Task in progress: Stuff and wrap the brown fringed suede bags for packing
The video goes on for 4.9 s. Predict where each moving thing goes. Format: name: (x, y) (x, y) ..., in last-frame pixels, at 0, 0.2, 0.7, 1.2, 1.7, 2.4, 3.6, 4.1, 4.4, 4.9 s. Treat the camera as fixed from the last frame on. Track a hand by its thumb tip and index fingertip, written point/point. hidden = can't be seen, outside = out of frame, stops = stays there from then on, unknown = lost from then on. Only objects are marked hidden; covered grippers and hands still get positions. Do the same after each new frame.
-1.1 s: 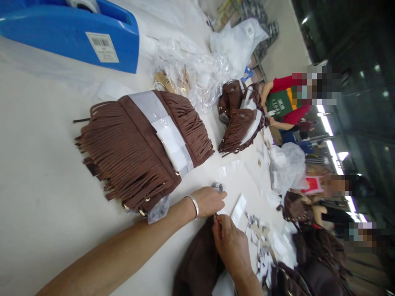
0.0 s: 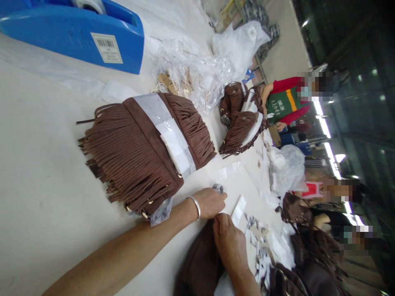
brown fringed suede bag: (204, 265) (208, 261) (229, 246) (223, 237) (233, 235) (232, 235) (229, 228) stops
plastic-wrapped bag handle: (218, 189) (218, 190) (227, 192) (219, 191) (222, 191) stops
brown hang tag with white string: hidden hidden (283, 266) (255, 246) (241, 235) hidden (259, 234) hidden hidden hidden
left hand: (219, 207)/(217, 208) (218, 206)/(218, 208) (217, 214)/(232, 213) (215, 207)/(218, 209) (220, 205)/(220, 208) (218, 205)/(219, 208) (219, 205)/(218, 207) (220, 205)/(220, 206) stops
right hand: (217, 219)/(217, 222) (229, 223)/(226, 225) (292, 269)/(283, 274) unknown

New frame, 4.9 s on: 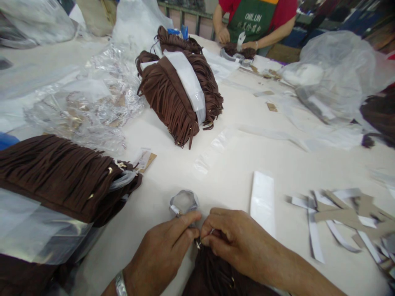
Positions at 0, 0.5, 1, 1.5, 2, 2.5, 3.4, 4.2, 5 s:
plastic-wrapped bag handle: (184, 203) (179, 203) (176, 214) (176, 214) (173, 222) (172, 224) (175, 224) (171, 234) (177, 227)
left hand: (191, 237)/(199, 233) (181, 235)/(189, 236) (180, 266)/(191, 259) (187, 255)/(190, 267) (174, 269)/(184, 270) (175, 274)/(185, 269) (182, 274)/(188, 277) outside (197, 286)/(195, 289)
right hand: (215, 240)/(204, 243) (210, 239)/(201, 249) (204, 254)/(197, 254) (204, 256)/(196, 258) (196, 271)/(187, 252) (198, 270)/(186, 254) (201, 268)/(189, 244) (202, 280)/(183, 257) (205, 276)/(206, 283)

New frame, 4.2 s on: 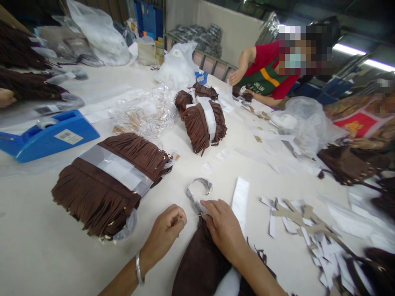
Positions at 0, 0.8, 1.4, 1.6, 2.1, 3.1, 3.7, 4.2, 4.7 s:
brown fringed suede bag: (207, 265) (231, 269) (226, 269) (226, 269) (226, 269) (226, 269) (221, 268) (226, 254) (226, 254)
plastic-wrapped bag handle: (196, 191) (200, 188) (196, 190) (197, 191) (196, 186) (196, 186) (196, 186) (195, 189) (212, 185)
brown hang tag with white string: hidden (205, 202) (208, 205) (207, 205) (204, 216) (197, 222) (162, 246) (179, 257) (179, 257)
left hand: (186, 219)/(185, 226) (207, 212)/(205, 217) (198, 233)/(197, 237) (194, 233)/(198, 236) (198, 222)/(197, 210) (200, 220)/(206, 214) (167, 248)/(175, 240) (179, 214)/(177, 209) (199, 200)/(200, 195)
right hand: (208, 216)/(200, 205) (212, 208)/(211, 213) (215, 211)/(207, 196) (214, 210)/(198, 193) (217, 218)/(212, 220) (199, 225)/(204, 230) (210, 221)/(206, 218) (223, 198)/(214, 186) (228, 199)/(221, 200)

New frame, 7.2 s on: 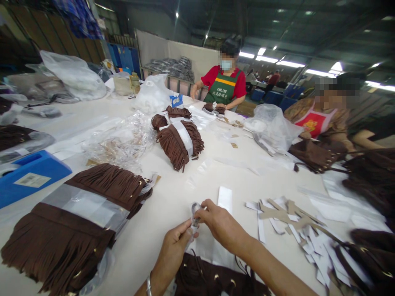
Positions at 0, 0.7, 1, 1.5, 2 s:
plastic-wrapped bag handle: (195, 213) (193, 212) (195, 214) (196, 217) (194, 222)
right hand: (204, 220)/(197, 220) (202, 225)/(192, 221) (199, 218)/(192, 202) (198, 215)/(193, 212) (195, 219)/(193, 219)

